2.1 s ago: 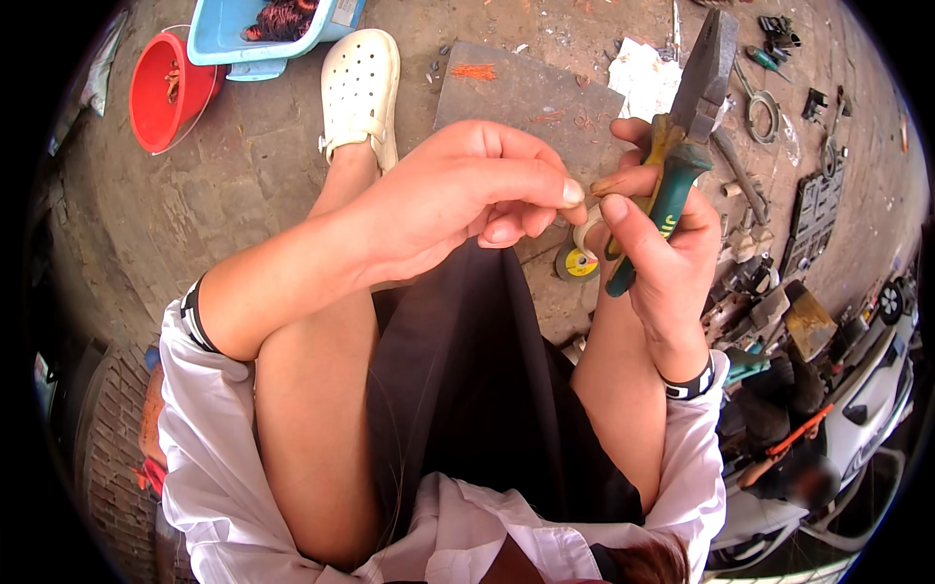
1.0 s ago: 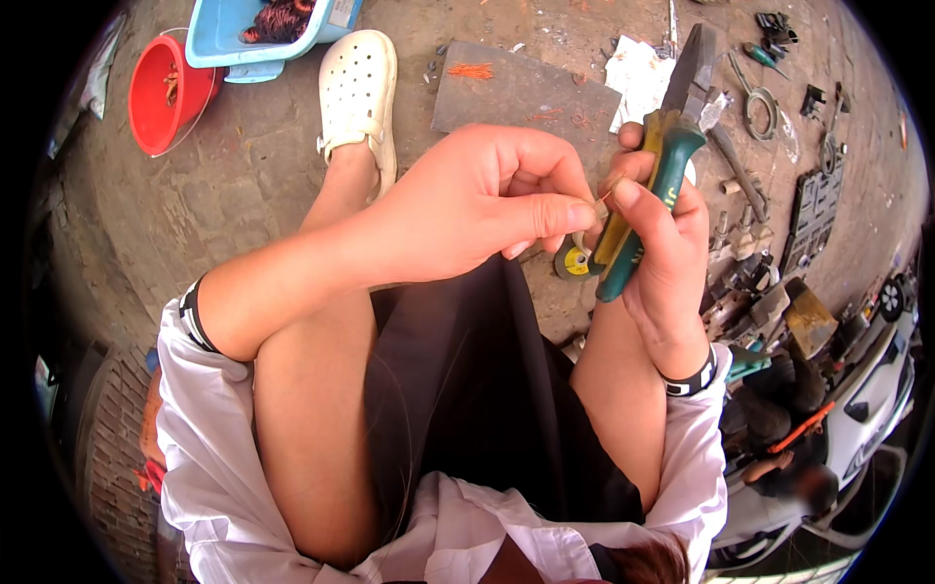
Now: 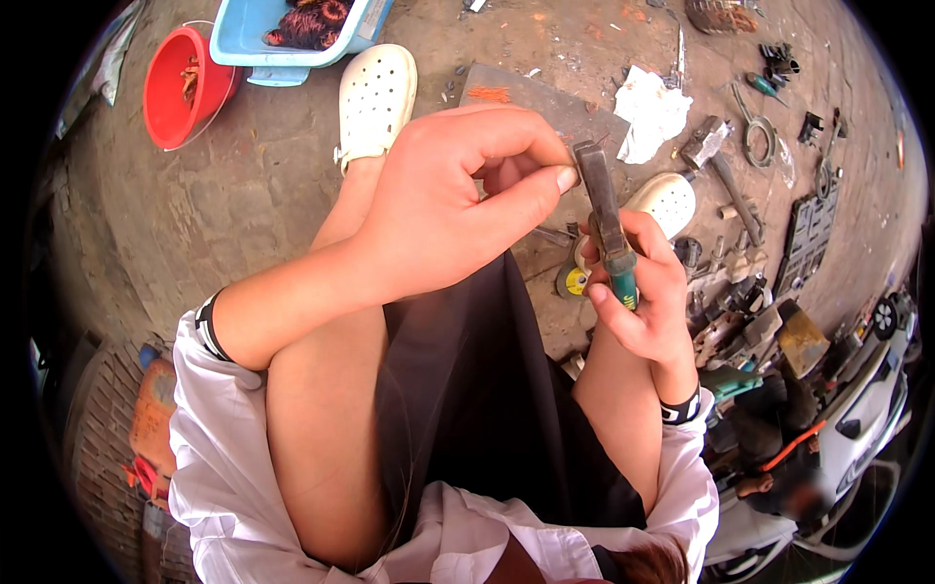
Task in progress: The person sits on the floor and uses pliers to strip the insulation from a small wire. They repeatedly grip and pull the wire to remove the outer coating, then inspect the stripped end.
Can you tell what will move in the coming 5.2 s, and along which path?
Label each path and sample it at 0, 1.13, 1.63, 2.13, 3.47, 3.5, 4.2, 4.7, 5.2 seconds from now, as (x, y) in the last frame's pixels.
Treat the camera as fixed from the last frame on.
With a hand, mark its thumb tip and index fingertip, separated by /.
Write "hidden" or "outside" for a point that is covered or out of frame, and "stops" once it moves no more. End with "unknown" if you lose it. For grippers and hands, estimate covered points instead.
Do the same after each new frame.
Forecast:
green and yellow handled pliers: (611, 234) (607, 243) (688, 201) (677, 195) (698, 199) (698, 199) (687, 190) (685, 186) (681, 186)
short thin copper wire: (576, 168) (579, 204) (593, 282) (605, 275) (617, 244) (617, 244) (614, 241) (608, 232) (612, 227)
left hand: (554, 178)/(552, 184) (569, 202)/(557, 228) (579, 288)/(568, 293) (589, 268)/(595, 264) (592, 245)/(604, 238) (592, 246)/(604, 239) (589, 243)/(598, 239) (584, 235)/(591, 232) (586, 233)/(586, 231)
right hand: (591, 289)/(597, 271) (592, 295)/(613, 290) (630, 249)/(620, 222) (624, 238)/(623, 232) (614, 252)/(623, 241) (613, 252)/(623, 241) (610, 248)/(619, 230) (604, 243)/(613, 231) (609, 243)/(611, 222)

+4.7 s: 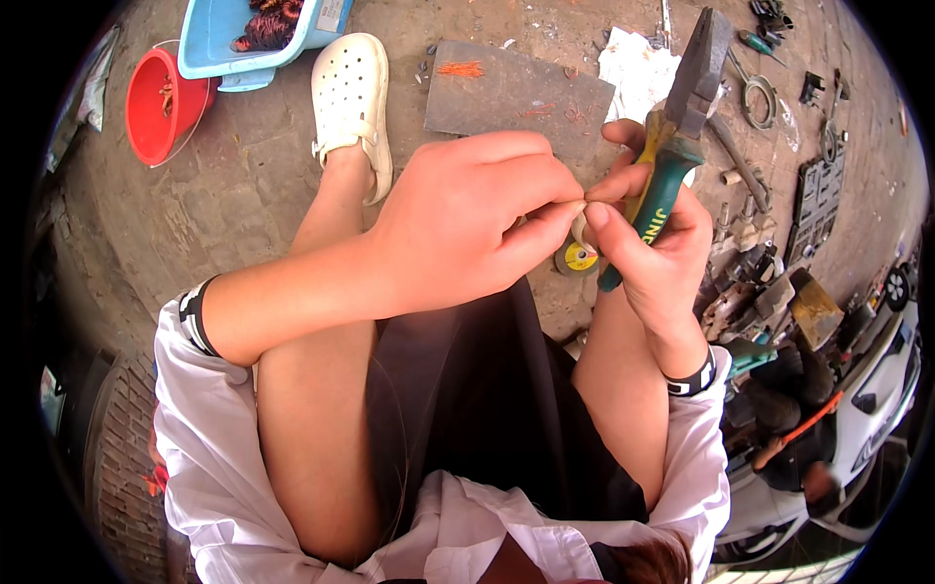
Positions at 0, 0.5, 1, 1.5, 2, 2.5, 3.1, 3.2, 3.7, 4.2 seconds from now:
green and yellow handled pliers: (671, 143) (666, 143) (648, 147) (640, 142) (678, 149) (700, 166) (693, 204) (693, 206) (641, 170) (632, 110)
short thin copper wire: (586, 200) (591, 195) (566, 204) (556, 177) (459, 65) hidden hidden hidden hidden hidden
short thin copper wire: hidden hidden hidden hidden hidden hidden hidden hidden (536, 111) (559, 140)
left hand: (558, 205)/(564, 201) (561, 203)/(561, 200) (539, 199)/(531, 202) (534, 173)/(540, 166) (449, 65)/(447, 57) (460, 85)/(468, 58) (511, 116)/(514, 102) (511, 114)/(513, 102) (529, 116)/(522, 111) (550, 142)/(540, 144)
right hand: (585, 212)/(593, 199) (590, 212)/(591, 188) (584, 208)/(590, 193) (585, 186)/(587, 185) (643, 171)/(629, 162) (663, 181)/(658, 177) (659, 210)/(660, 206) (654, 216)/(657, 210) (621, 201)/(627, 195) (618, 138)/(637, 130)

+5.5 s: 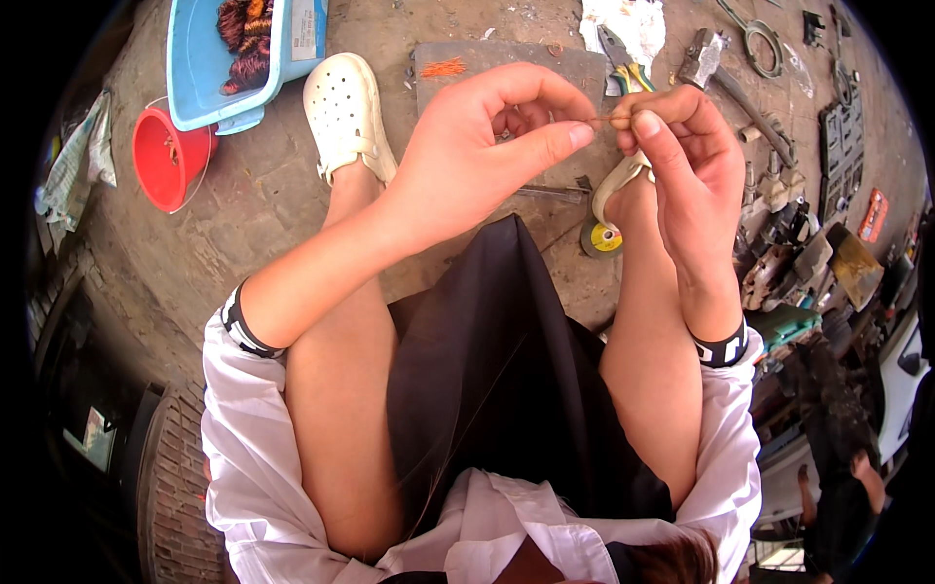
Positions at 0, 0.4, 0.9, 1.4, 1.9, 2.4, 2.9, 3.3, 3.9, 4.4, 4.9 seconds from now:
short thin copper wire: (603, 120) (597, 132) (528, 100) hidden hidden hidden hidden hidden hidden hidden hidden
small coiled copper wire: (554, 48) (554, 48) (554, 48) (547, 59) (538, 74) (555, 67) (567, 134) (584, 186) (557, 200) (472, 582) outside
left hand: (576, 139)/(582, 119) (574, 145)/(570, 138) (516, 105)/(516, 101) (527, 94)/(534, 70) (522, 80)/(531, 74) (537, 76)/(546, 79) (528, 129)/(528, 125) (518, 189)/(528, 185) (505, 181)/(529, 153) (439, 570)/(435, 583) outside
right hand: (638, 118)/(639, 117) (618, 128)/(623, 131) (583, 54)/(588, 37) (550, 72)/(546, 74) (559, 81)/(550, 62) (564, 85)/(562, 65) (580, 145)/(576, 146) (600, 201)/(590, 196) (577, 212)/(566, 202) (493, 582)/outside outside

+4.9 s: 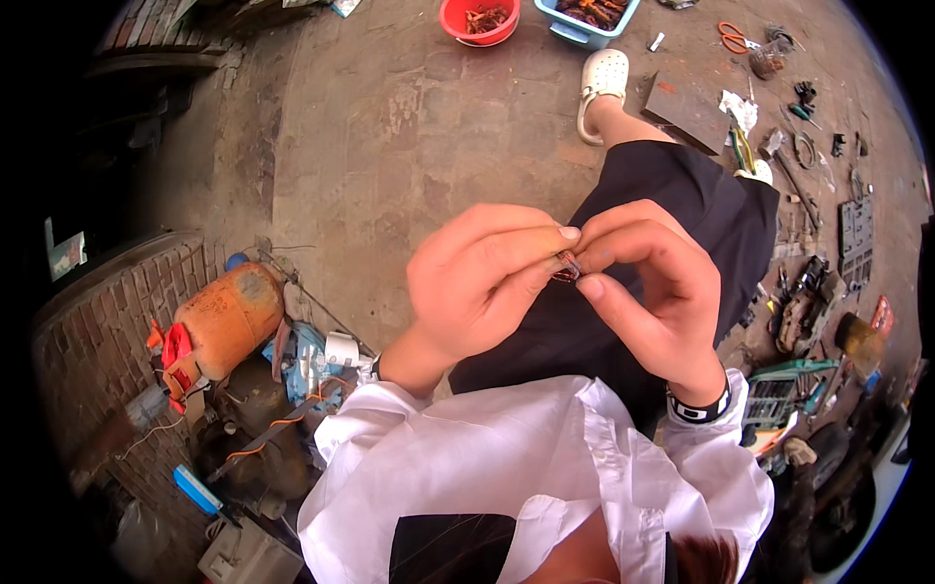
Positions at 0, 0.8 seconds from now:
small coiled copper wire: (565, 266) (493, 321)
left hand: (556, 253)/(564, 234) (470, 319)/(469, 304)
right hand: (584, 278)/(593, 259) (498, 334)/(495, 327)

